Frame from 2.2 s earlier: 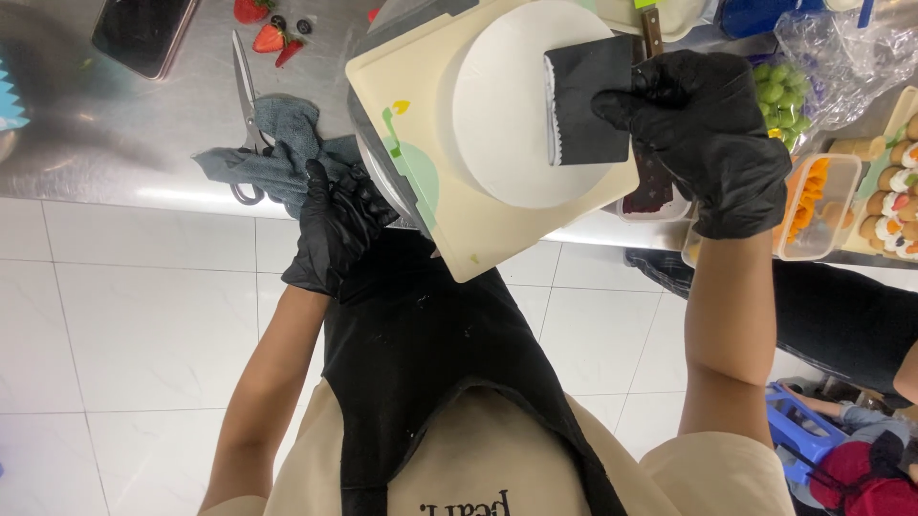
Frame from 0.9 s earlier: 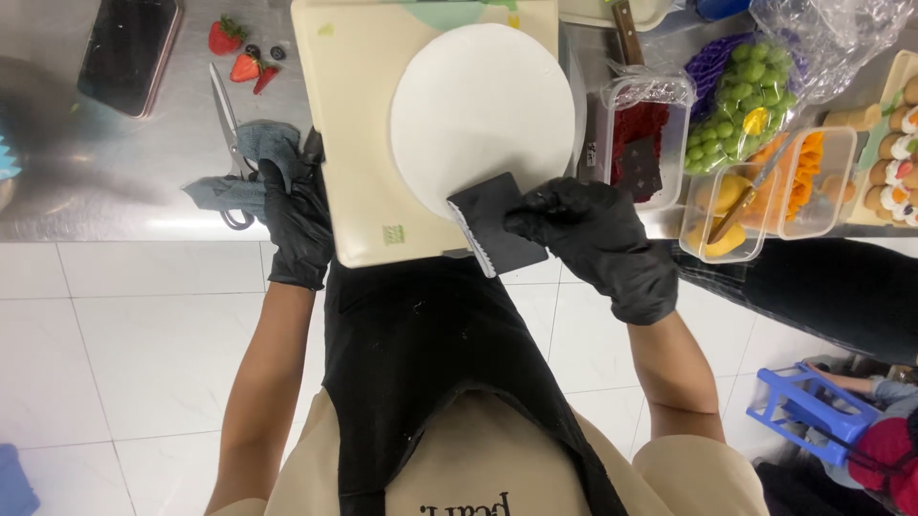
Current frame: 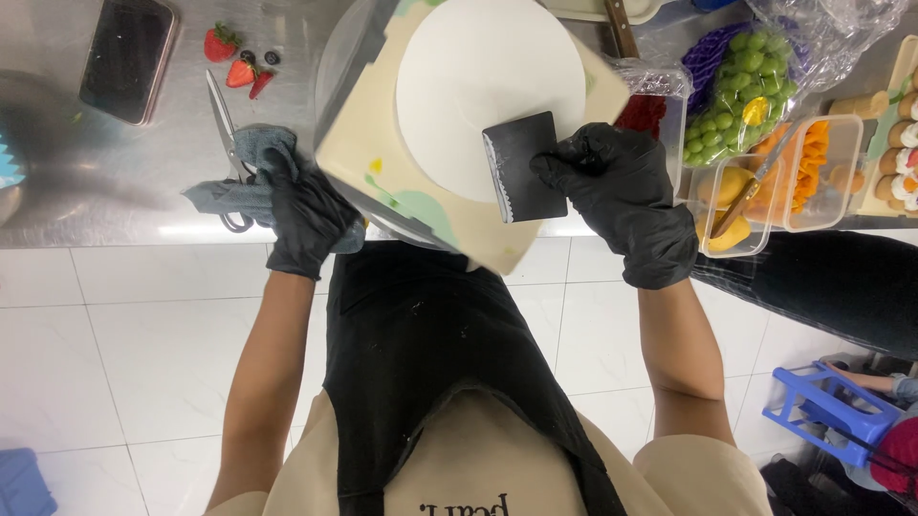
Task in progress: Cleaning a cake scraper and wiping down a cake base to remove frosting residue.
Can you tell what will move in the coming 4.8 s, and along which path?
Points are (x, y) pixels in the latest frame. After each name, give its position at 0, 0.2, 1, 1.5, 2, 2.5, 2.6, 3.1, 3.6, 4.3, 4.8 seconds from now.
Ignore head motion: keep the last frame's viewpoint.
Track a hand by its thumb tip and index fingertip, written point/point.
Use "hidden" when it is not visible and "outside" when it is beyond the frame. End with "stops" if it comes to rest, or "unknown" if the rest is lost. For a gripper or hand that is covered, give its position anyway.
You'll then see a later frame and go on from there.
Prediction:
black cake scraper: (524, 168) (518, 171) (515, 144) (511, 170) (512, 141) (740, 202) (749, 187) (600, 176) (543, 137) (538, 192) (527, 179)
white frosted cake on square board: (483, 100) (472, 114) (464, 92) (454, 123) (450, 99) (461, 111) (457, 109) (450, 91) (427, 88) (449, 109) (454, 86)
left hand: (273, 152)/(335, 142) (286, 165)/(336, 149) (279, 166)/(310, 164) (267, 162)/(315, 143) (279, 166)/(321, 156) (267, 159)/(324, 152) (250, 145)/(321, 138) (263, 151)/(314, 137) (285, 169)/(319, 152) (321, 184)/(347, 167) (332, 193)/(354, 193)
right hand: (538, 167)/(556, 165) (533, 172)/(552, 171) (532, 145)/(553, 147) (523, 170)/(542, 167) (526, 146)/(543, 136) (734, 200)/(730, 155) (743, 218)/(741, 175) (602, 192)/(599, 179) (568, 171)/(555, 149) (536, 223)/(533, 215) (529, 214)/(527, 196)

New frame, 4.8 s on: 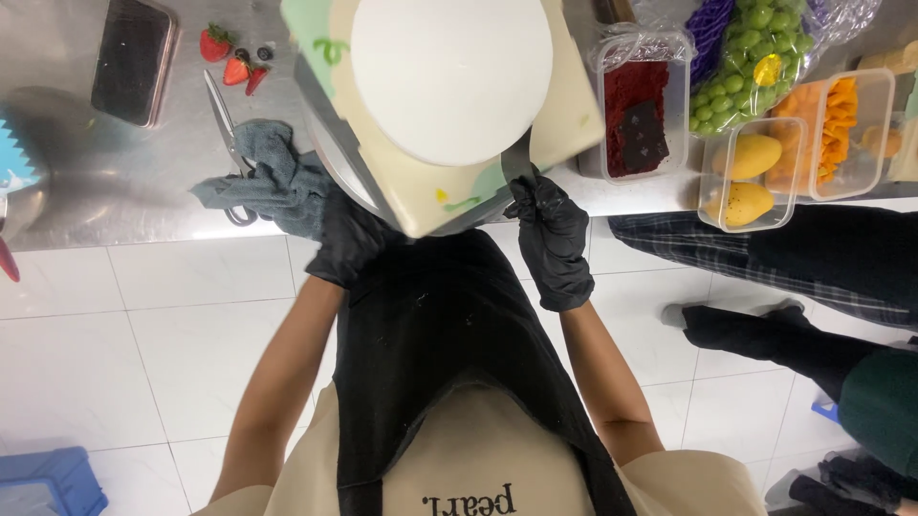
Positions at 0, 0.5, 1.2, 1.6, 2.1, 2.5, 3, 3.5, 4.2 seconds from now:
black cake scraper: (518, 161) (520, 175) (537, 154) (547, 165) (570, 160) (549, 154) (722, 156) (813, 193) (685, 162)
white frosted cake on square board: (449, 75) (441, 88) (465, 77) (460, 103) (483, 95) (469, 83) (471, 102) (504, 100) (413, 90)
metal cake turntable: (433, 106) (441, 101) (448, 109) (455, 117) (451, 115) (457, 123) (459, 122) (483, 134) (411, 125)
left hand: (334, 188)/(355, 186) (329, 178)/(357, 166) (341, 175)/(371, 164) (359, 195)/(378, 180) (313, 162)/(358, 150) (383, 206)/(403, 196) (407, 203)/(427, 194) (395, 177)/(416, 167) (359, 173)/(376, 157)
right hand: (522, 196)/(518, 178) (527, 211)/(524, 200) (536, 184)/(537, 166) (551, 194)/(545, 188) (567, 187)/(566, 177) (550, 186)/(553, 167) (713, 159)/(727, 126) (852, 187)/(842, 175) (727, 197)/(733, 139)

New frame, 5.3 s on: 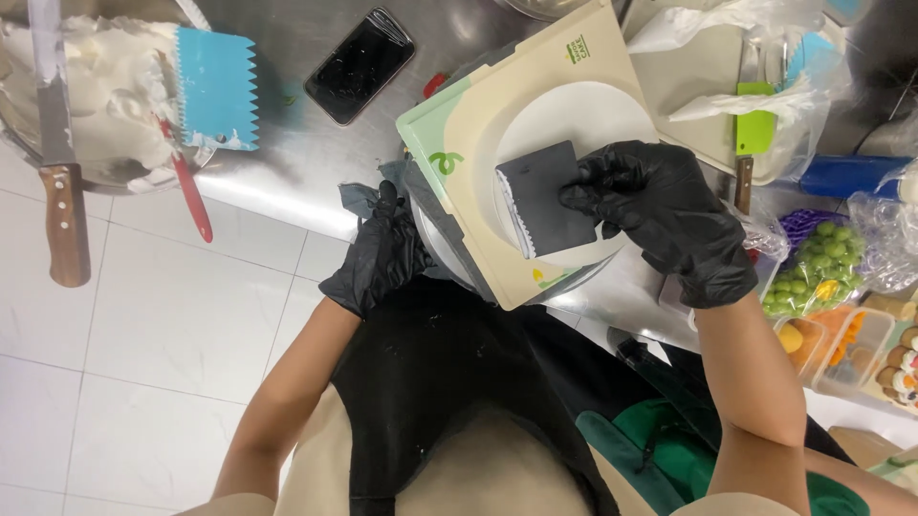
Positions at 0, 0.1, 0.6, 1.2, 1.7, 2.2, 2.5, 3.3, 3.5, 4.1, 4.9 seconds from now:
black cake scraper: (545, 199) (530, 208) (615, 179) (572, 207) (537, 229) (615, 204) (570, 197) (625, 209) (543, 235) (623, 220) (559, 251)
white frosted cake on square board: (562, 169) (565, 168) (580, 182) (586, 189) (577, 185) (582, 194) (584, 197) (579, 197) (580, 196) (582, 200) (586, 210)
metal cake turntable: (516, 198) (517, 197) (526, 201) (528, 202) (526, 191) (528, 191) (528, 195) (524, 193) (528, 196) (532, 191) (538, 192)
left hand: (388, 182)/(437, 180) (390, 182)/(436, 178) (387, 203)/(421, 220) (376, 207)/(422, 204) (379, 213)/(415, 212) (383, 243)/(409, 253) (395, 221)/(430, 211) (389, 232)/(419, 242) (401, 232)/(430, 233) (372, 216)/(421, 223) (408, 257)/(422, 243)
right hand: (585, 202)/(581, 176) (570, 211)/(565, 187) (640, 185)/(644, 169) (596, 213)/(606, 201) (566, 235)/(571, 216) (641, 215)/(653, 196) (594, 204)/(607, 190) (645, 221)/(658, 204) (571, 243)/(581, 228) (645, 228)/(656, 211) (590, 259)/(598, 239)

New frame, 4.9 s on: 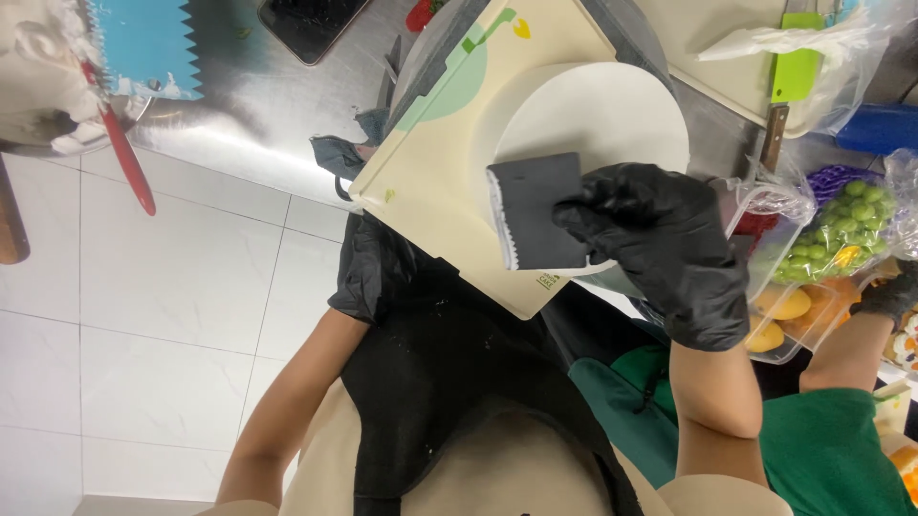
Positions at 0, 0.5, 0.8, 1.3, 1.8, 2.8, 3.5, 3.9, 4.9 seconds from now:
black cake scraper: (538, 212) (629, 184) (524, 211) (523, 204) (620, 210) (516, 194) (522, 224) (621, 171) (499, 213)
white frosted cake on square board: (577, 161) (567, 170) (570, 169) (569, 171) (564, 172) (561, 159) (563, 159) (566, 161) (551, 165)
left hand: (373, 209)/(390, 192) (340, 181)/(403, 178) (364, 192)/(408, 186) (386, 211)/(403, 196) (381, 210)/(405, 200) (381, 210)/(402, 201) (381, 201)/(408, 192) (321, 161)/(367, 189) (346, 181)/(370, 172)
right hand: (573, 223)/(585, 200) (651, 196)/(666, 198) (561, 224)/(572, 203) (558, 212)/(572, 198) (644, 223)/(659, 207) (550, 203)/(567, 189) (561, 238)/(571, 210) (649, 182)/(668, 178) (533, 228)/(545, 201)

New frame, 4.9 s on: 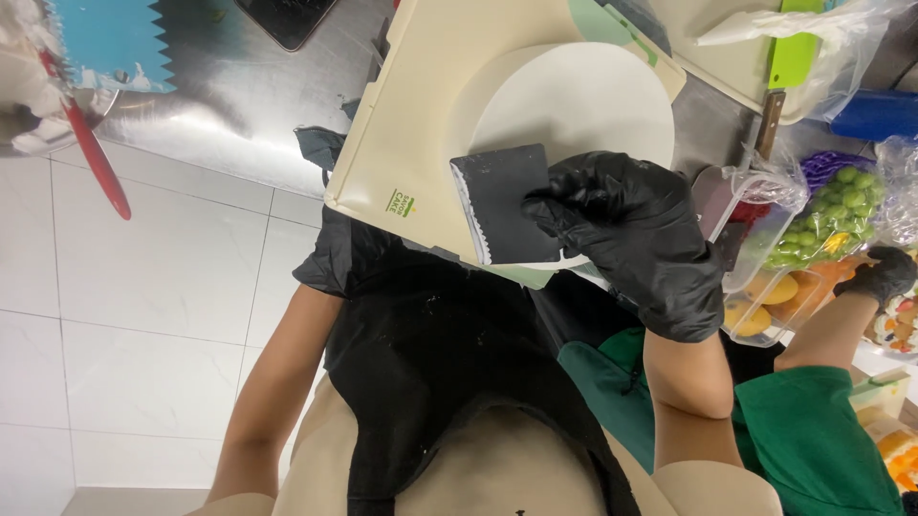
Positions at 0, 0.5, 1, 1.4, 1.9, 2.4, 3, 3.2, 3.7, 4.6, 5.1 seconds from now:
black cake scraper: (505, 205) (568, 192) (604, 158) (507, 187) (615, 152) (533, 162) (516, 187) (560, 168) (530, 184) (586, 160) (618, 255)
white frosted cake on square board: (554, 149) (556, 152) (559, 150) (558, 138) (565, 137) (565, 135) (569, 123) (572, 127) (580, 122) (591, 127) (560, 108)
metal cake turntable: (509, 126) (511, 130) (511, 130) (512, 129) (509, 135) (510, 137) (512, 136) (511, 137) (517, 137) (517, 131) (505, 102)
left hand: (340, 164)/(365, 154) (351, 168)/(386, 173) (322, 173)/(373, 168) (334, 154)/(383, 134) (322, 158)/(374, 145) (330, 155)/(392, 149) (334, 159)/(386, 148) (316, 147)/(385, 143) (342, 152)/(390, 137) (304, 132)/(383, 143) (370, 160)/(395, 152)
right hand: (541, 221)/(554, 193) (600, 207)/(621, 180) (629, 171)/(650, 163) (543, 202)/(564, 177) (641, 162)/(664, 165) (562, 171)/(583, 156) (555, 199)/(573, 172) (596, 180)/(617, 155) (565, 196)/(583, 171) (614, 172)/(640, 161) (667, 276)/(686, 252)

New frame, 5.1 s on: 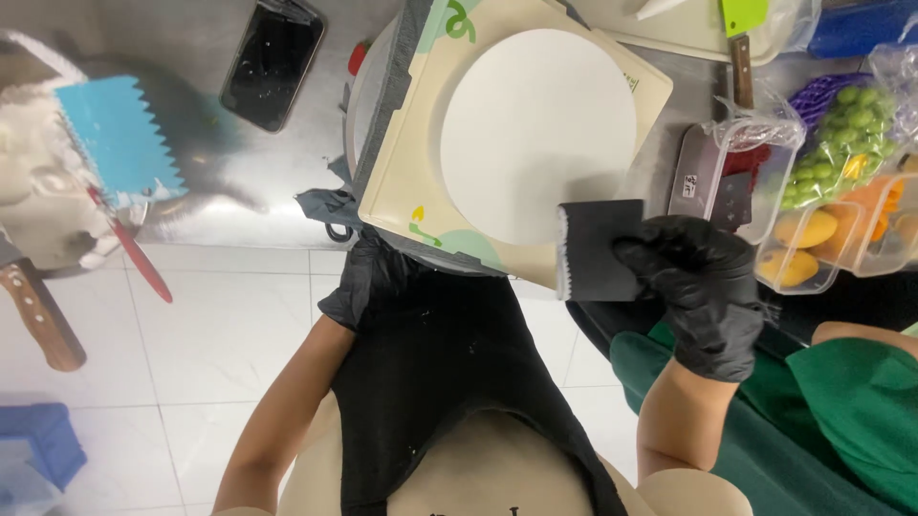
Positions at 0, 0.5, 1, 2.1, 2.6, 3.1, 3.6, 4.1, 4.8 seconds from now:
black cake scraper: (601, 251) (559, 253) (581, 230) (619, 223) (598, 201) (628, 193) (743, 192) (874, 246) outside
white frosted cake on square board: (531, 135) (530, 146) (526, 146) (528, 146) (501, 134) (542, 130) (518, 162) (495, 135) (498, 135)
metal cake turntable: (480, 143) (491, 152) (506, 160) (502, 148) (497, 145) (506, 150) (500, 156) (497, 163) (483, 177)
left hand: (378, 224)/(399, 211) (389, 222)/(403, 211) (351, 204)/(398, 178) (422, 223)/(403, 192) (386, 203)/(403, 193) (332, 185)/(401, 166) (408, 231)/(412, 209) (325, 209)/(371, 181) (342, 229)/(361, 206)
right hand: (652, 258)/(662, 232) (592, 260)/(595, 249) (603, 231)/(615, 224) (640, 225)/(655, 221) (622, 203)/(642, 195) (649, 193)/(673, 190) (778, 208)/(806, 191) (907, 266)/(916, 222) outside

